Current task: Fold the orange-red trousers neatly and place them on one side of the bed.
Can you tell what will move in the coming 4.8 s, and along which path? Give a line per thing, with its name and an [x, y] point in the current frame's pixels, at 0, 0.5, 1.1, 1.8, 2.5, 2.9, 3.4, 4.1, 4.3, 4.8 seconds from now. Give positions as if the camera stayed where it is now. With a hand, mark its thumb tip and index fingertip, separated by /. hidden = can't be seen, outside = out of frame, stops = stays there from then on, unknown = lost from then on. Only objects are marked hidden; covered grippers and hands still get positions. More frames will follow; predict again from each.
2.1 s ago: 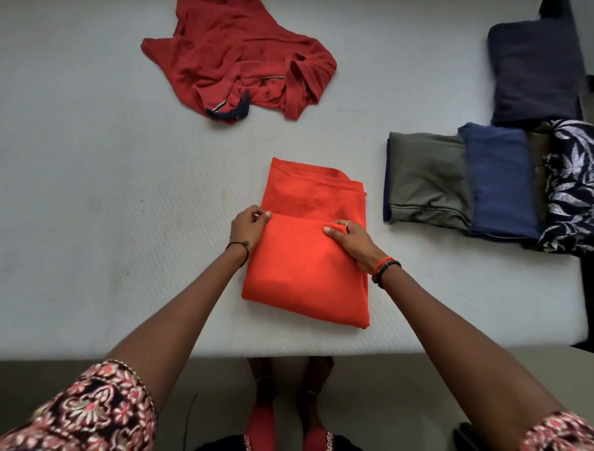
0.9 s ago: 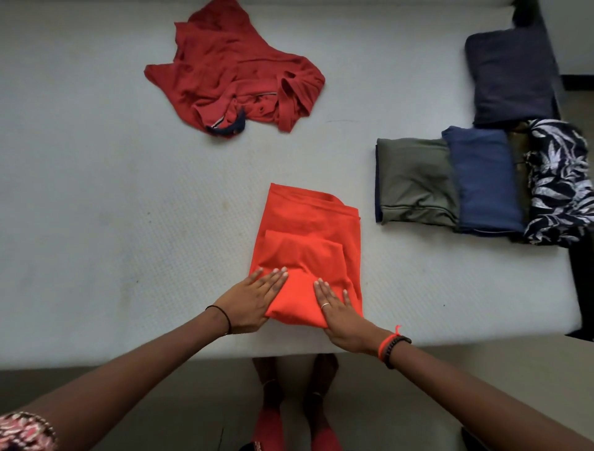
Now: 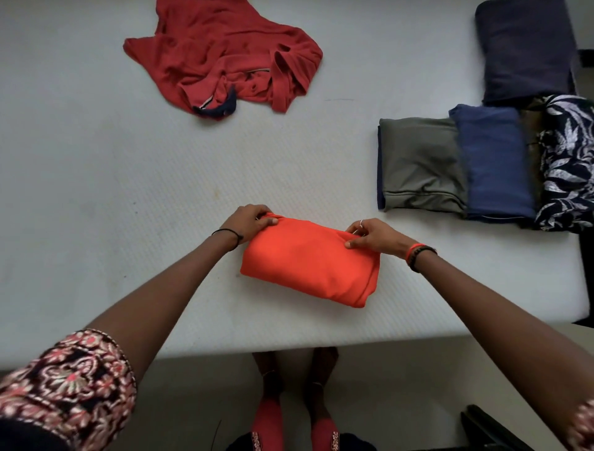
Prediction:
orange-red trousers: [311, 260] [310, 259] [310, 261] [298, 245] [373, 185] [444, 139] [462, 37] [435, 68] [441, 63] [453, 60]
left hand: [276, 219]/[274, 220] [297, 247]/[301, 226] [279, 278]/[283, 294] [297, 230]/[293, 222] [399, 104]/[384, 126] [464, 84]/[436, 94] [477, 20]/[452, 9] [444, 73]/[418, 67] [453, 62]/[417, 60] [274, 93]/[280, 90]
right hand: [346, 246]/[344, 238] [308, 257]/[310, 227] [306, 257]/[298, 226] [306, 233]/[315, 195] [457, 130]/[390, 143] [491, 105]/[480, 91] [489, 25]/outside [479, 74]/[482, 39] [480, 71]/[486, 46] [396, 74]/[397, 74]

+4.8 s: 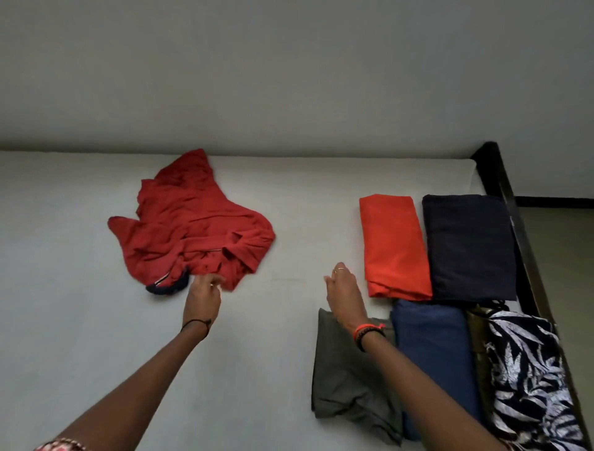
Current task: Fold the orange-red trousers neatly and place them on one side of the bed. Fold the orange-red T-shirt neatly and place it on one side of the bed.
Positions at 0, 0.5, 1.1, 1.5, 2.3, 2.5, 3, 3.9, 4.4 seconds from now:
red collared T-shirt: [190, 228] [186, 224] [133, 229] [1, 149] hidden hidden hidden hidden hidden
left hand: [212, 291]/[220, 284] [228, 259]/[225, 250] [177, 278]/[190, 256] outside unknown
right hand: [329, 278]/[330, 279] [251, 259]/[243, 240] [220, 238]/[189, 234] unknown

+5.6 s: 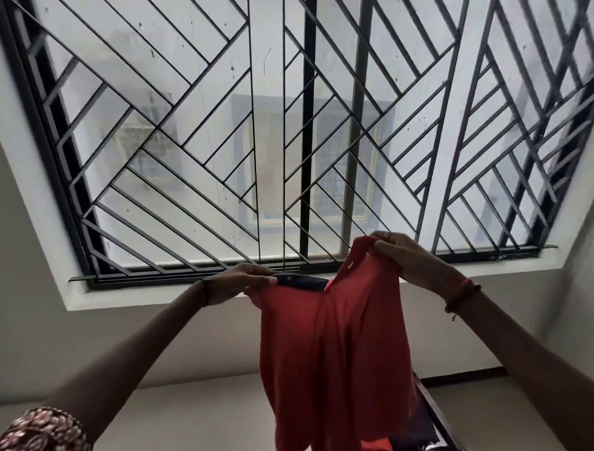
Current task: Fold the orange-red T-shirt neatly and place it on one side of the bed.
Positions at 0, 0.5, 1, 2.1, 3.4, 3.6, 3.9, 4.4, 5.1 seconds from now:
red collared T-shirt: [334, 358] [322, 349] [320, 353] [321, 341] [326, 338] [331, 337] [331, 340] [321, 340] [340, 337]
left hand: [279, 281]/[283, 284] [264, 272]/[275, 270] [249, 261]/[256, 257] [310, 230]/[291, 224] [323, 247]/[304, 232] [323, 249]/[307, 233] [326, 249]/[311, 239] [328, 243]/[313, 245] [335, 272]/[336, 272]
right hand: [364, 245]/[361, 248] [367, 250]/[363, 253] [368, 249]/[361, 246] [320, 227]/[311, 221] [330, 242]/[326, 242] [329, 243]/[326, 246] [332, 243]/[330, 235] [334, 251]/[330, 250] [337, 239]/[334, 243]

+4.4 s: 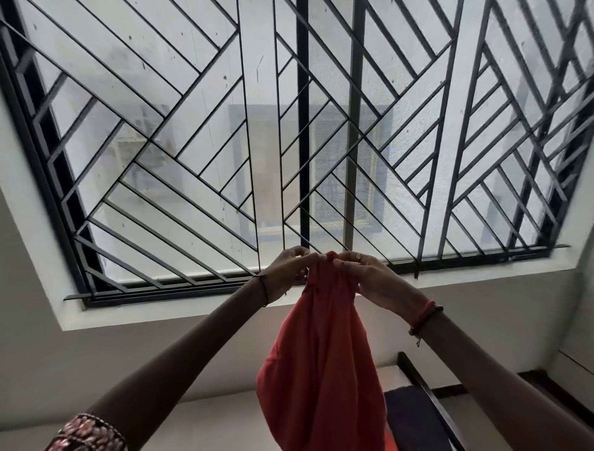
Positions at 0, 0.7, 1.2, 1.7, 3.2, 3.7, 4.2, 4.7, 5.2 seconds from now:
red collared T-shirt: [323, 364] [344, 361] [345, 361] [337, 356] [309, 395] [310, 401] [306, 399] [321, 392] [315, 398]
left hand: [326, 257]/[311, 259] [336, 288]/[337, 287] [324, 272]/[324, 273] [342, 287]/[338, 297] [318, 313]/[318, 310] [317, 317]/[318, 313] [321, 311]/[322, 283] [327, 301]/[324, 299] [330, 307]/[322, 304]
right hand: [334, 265]/[330, 263] [337, 251]/[333, 255] [355, 251]/[352, 255] [350, 258]/[345, 260] [326, 312]/[325, 313] [316, 313]/[316, 317] [321, 310]/[321, 311] [327, 298]/[331, 296] [331, 307]/[330, 301]

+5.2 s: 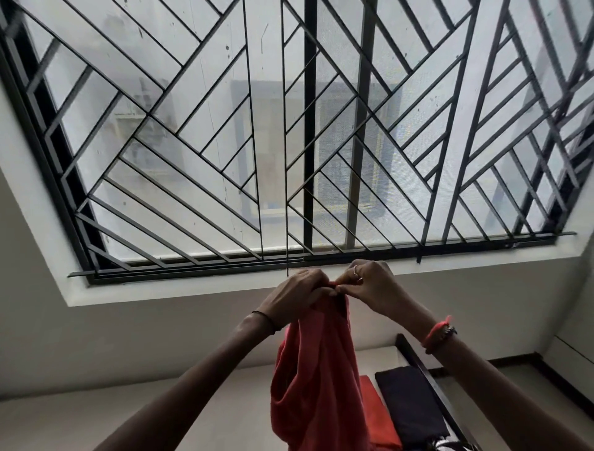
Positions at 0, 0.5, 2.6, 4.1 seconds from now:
red collared T-shirt: [317, 377] [325, 369] [293, 352] [287, 344]
left hand: [335, 289]/[326, 285] [328, 272]/[330, 270] [280, 220]/[283, 223] [276, 200]/[275, 207]
right hand: [336, 289]/[334, 282] [338, 265]/[345, 266] [346, 352]/[353, 332] [324, 315]/[320, 309]

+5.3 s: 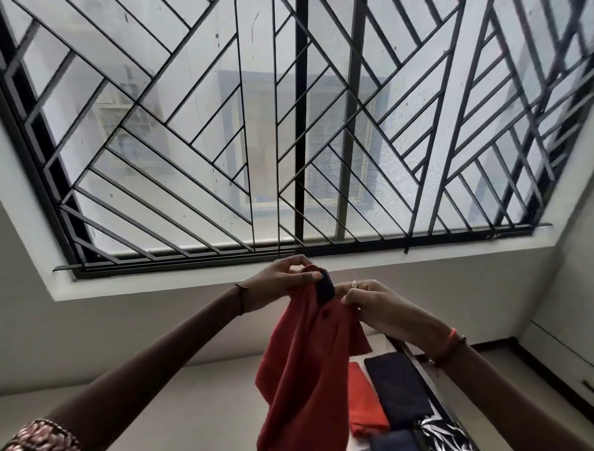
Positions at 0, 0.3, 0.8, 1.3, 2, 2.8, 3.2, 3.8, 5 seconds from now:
red collared T-shirt: [308, 370] [301, 371] [318, 366] [310, 372] [316, 368] [312, 375] [313, 375] [324, 383] [319, 381]
left hand: [320, 278]/[316, 276] [314, 274]/[310, 284] [312, 271]/[319, 266] [317, 283]/[319, 284] [321, 278]/[326, 277] [324, 301]/[327, 301] [328, 299]/[324, 291] [340, 306]/[334, 298] [312, 266]/[323, 295]
right hand: [338, 303]/[319, 301] [336, 297]/[324, 281] [322, 279]/[316, 260] [333, 304]/[323, 294] [324, 285]/[319, 274] [327, 298]/[321, 292] [326, 294]/[320, 291] [330, 303]/[335, 304] [324, 298]/[327, 304]

